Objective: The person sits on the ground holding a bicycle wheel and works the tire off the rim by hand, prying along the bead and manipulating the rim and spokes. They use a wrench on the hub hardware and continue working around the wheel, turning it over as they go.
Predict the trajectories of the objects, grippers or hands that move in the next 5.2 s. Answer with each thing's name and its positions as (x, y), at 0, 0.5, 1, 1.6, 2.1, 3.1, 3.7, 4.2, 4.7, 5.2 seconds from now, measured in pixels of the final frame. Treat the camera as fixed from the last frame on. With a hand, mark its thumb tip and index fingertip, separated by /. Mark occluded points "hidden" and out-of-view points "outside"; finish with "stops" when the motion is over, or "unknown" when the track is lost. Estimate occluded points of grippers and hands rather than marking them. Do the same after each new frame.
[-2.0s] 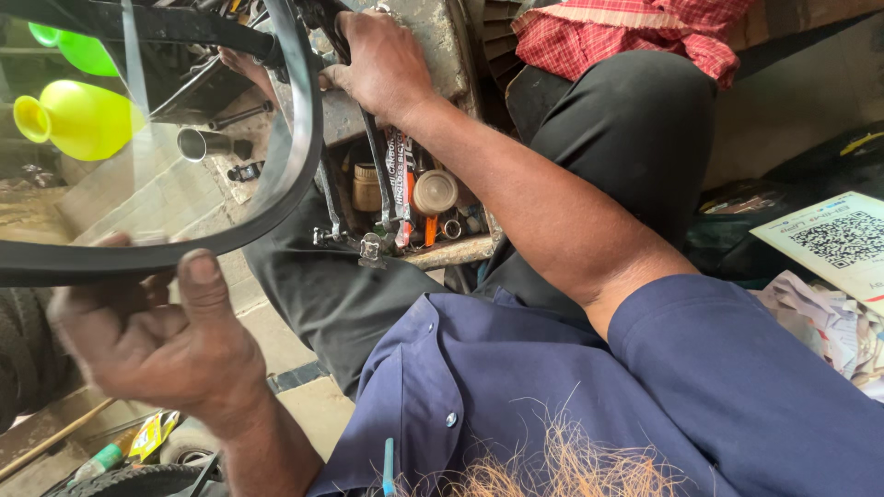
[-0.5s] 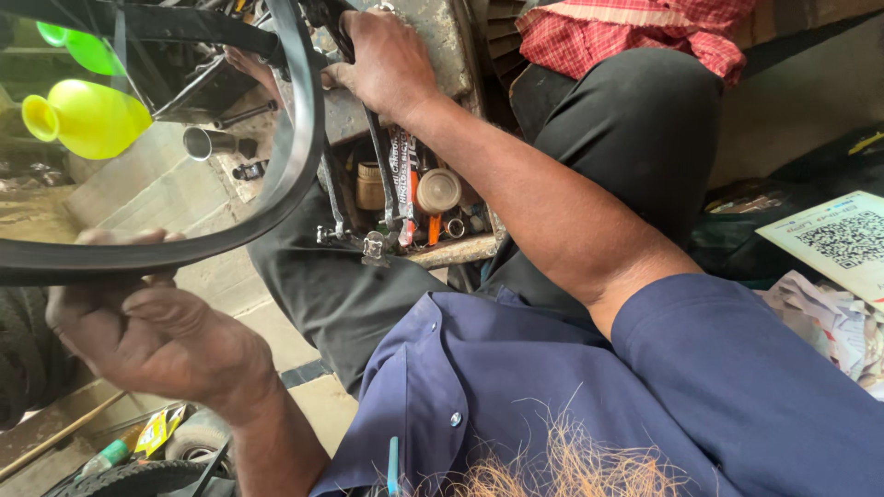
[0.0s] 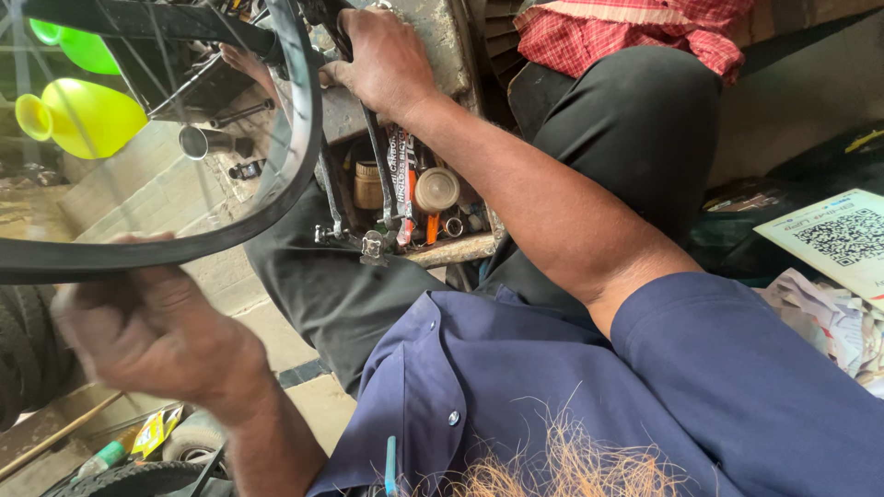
black spoked bicycle wheel rim: (180, 166) (177, 168) (181, 170) (186, 167) (179, 171) (75, 176) (26, 167) outside outside outside
round metal spoke wrench: hidden hidden hidden hidden hidden (254, 92) (217, 87) (236, 141) hidden hidden
left hand: (139, 253)/(122, 254) (255, 229)/(240, 210) (190, 253)/(206, 229) (43, 293)/(81, 283) (262, 227)/(249, 204) (198, 225)/(187, 205) (119, 222)/(124, 209) (28, 238)/(49, 224) outside outside/(11, 206)
right hand: (315, 77)/(343, 49) (320, 74)/(342, 42) (319, 76)/(344, 46) (321, 79)/(346, 41) (319, 75)/(344, 48) (258, 82)/(229, 67) (206, 110)/(208, 77) (223, 149)/(217, 115) (218, 132)/(185, 99) (232, 131)/(210, 96)

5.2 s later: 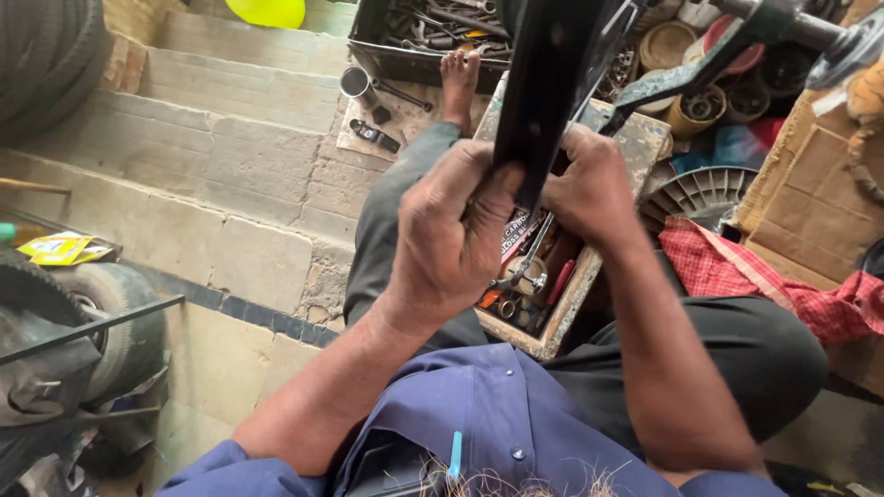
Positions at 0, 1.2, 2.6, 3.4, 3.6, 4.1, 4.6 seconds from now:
black spoked bicycle wheel rim: (546, 83) (561, 101) (520, 133) (523, 133) (527, 128) (517, 142) (492, 144)
round metal spoke wrench: hidden hidden (573, 146) (551, 174) (544, 181) (583, 155) (544, 166)
left hand: (515, 166)/(518, 160) (502, 186)/(495, 169) (509, 195)/(504, 191) (512, 162)/(508, 163) (502, 144)/(497, 155) (503, 181)/(500, 180) (506, 222)/(511, 202)
right hand: (526, 172)/(535, 144) (554, 172)/(541, 151) (575, 146)/(577, 121) (535, 159)/(553, 164) (543, 180)/(544, 159) (586, 149)/(586, 131) (550, 164)/(541, 143)

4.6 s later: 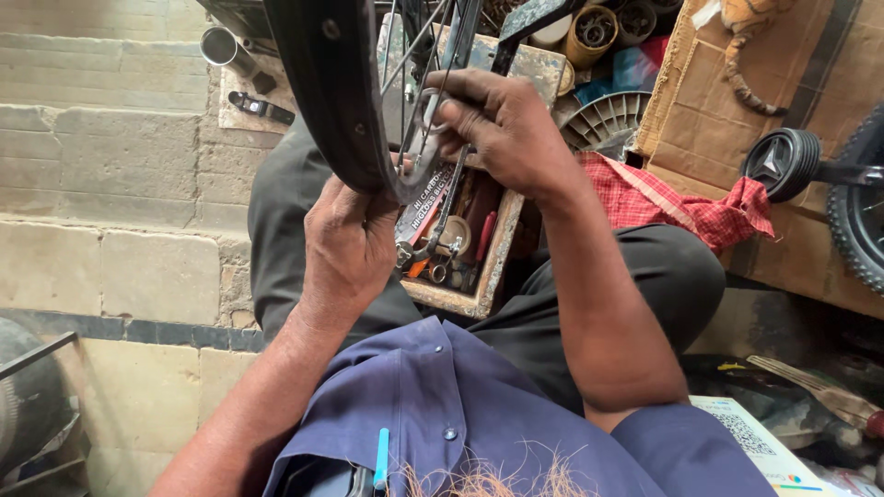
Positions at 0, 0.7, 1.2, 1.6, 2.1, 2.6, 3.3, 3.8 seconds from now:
black spoked bicycle wheel rim: (359, 90) (372, 86) (363, 88) (361, 92) (355, 88) (362, 90) (365, 97) (354, 142)
round metal spoke wrench: (434, 110) (425, 107) (416, 136) (414, 139) (410, 142) (443, 120) (478, 96) (462, 125)
left hand: (398, 184)/(398, 159) (400, 185)/(403, 158) (374, 179)/(376, 164) (397, 147)/(405, 92) (402, 146)/(416, 116) (384, 146)/(386, 136) (370, 116)/(374, 78) (210, 1)/outside
right hand: (438, 107)/(425, 82) (408, 120)/(427, 100) (423, 129)/(410, 38) (424, 129)/(414, 51) (414, 135)/(405, 51) (412, 95)/(423, 61) (483, 96)/(480, 74) (470, 122)/(469, 104)

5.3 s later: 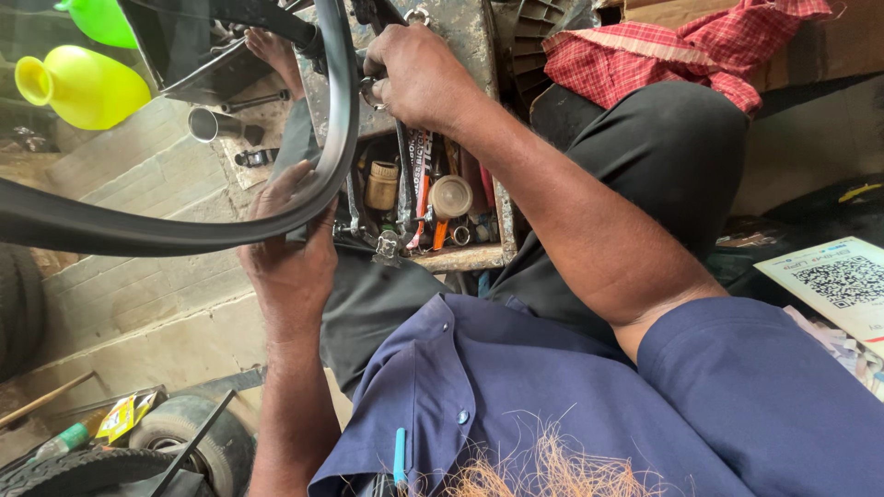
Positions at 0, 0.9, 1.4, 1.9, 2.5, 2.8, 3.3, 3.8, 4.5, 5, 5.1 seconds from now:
black spoked bicycle wheel rim: (207, 152) (197, 152) (202, 156) (210, 154) (203, 156) (203, 153) (195, 162) (180, 164) (186, 167) (148, 170) (132, 163)
round metal spoke wrench: (373, 91) (374, 92) (374, 92) (374, 91) (375, 91) (375, 90) (345, 72) (317, 96) (312, 137) (305, 139) (260, 164)
left hand: (330, 196)/(304, 168) (124, 302)/(68, 247) (193, 241)/(163, 214) (320, 207)/(297, 177) (278, 139)/(285, 111) (299, 75)/(302, 56) (305, 71)/(280, 33) (290, 75)/(321, 78) (288, 139)/(293, 110) (295, 144)/(296, 116) (249, 143)/(280, 111)
right hand: (376, 89)/(371, 72) (374, 91)/(370, 70) (374, 92)/(372, 69) (376, 92)/(373, 69) (376, 90)/(372, 69) (375, 88)/(373, 70) (351, 70)/(345, 45) (328, 107)/(308, 69) (330, 133)/(321, 99) (342, 154)/(316, 133) (336, 162)/(311, 147)

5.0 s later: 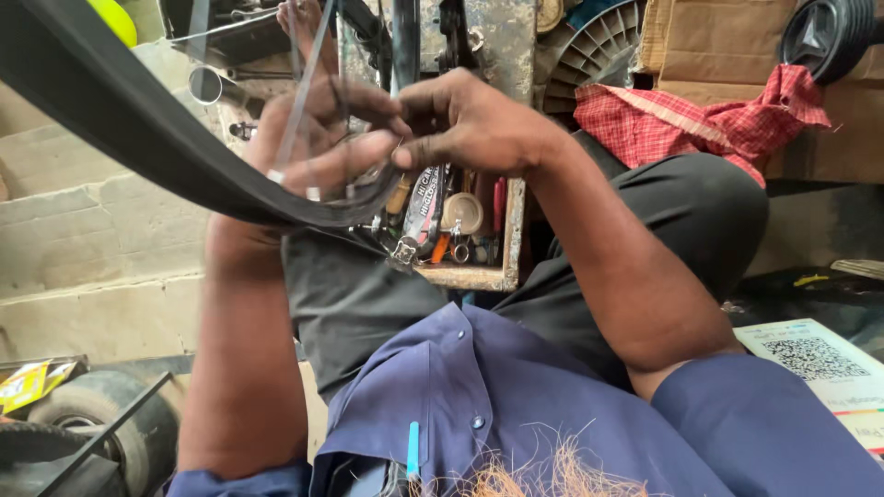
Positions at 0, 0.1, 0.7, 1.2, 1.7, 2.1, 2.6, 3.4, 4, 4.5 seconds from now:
black spoked bicycle wheel rim: (207, 145) (202, 137) (226, 146) (227, 148) (223, 152) (189, 149) (209, 151) (216, 153) (215, 154) (216, 145)
round metal spoke wrench: (376, 149) (335, 167) (372, 141) (383, 136) (377, 150) (321, 165) (351, 142) (379, 121) (351, 166) (354, 156)
left hand: (371, 154)/(367, 124) (337, 147)/(363, 119) (357, 134)/(359, 107) (364, 130)/(365, 108) (396, 163)/(381, 130) (292, 148)/(377, 93) (401, 117)/(365, 102) (371, 105)/(389, 89) (317, 150)/(363, 134) (376, 148)/(360, 147)
right hand: (399, 169)/(374, 142) (397, 177)/(371, 156) (393, 149)/(384, 110) (409, 111)/(393, 98) (388, 131)/(393, 128) (388, 156)/(385, 157) (415, 144)/(384, 89) (388, 123)/(387, 94) (394, 145)/(382, 120) (390, 147)/(387, 134)

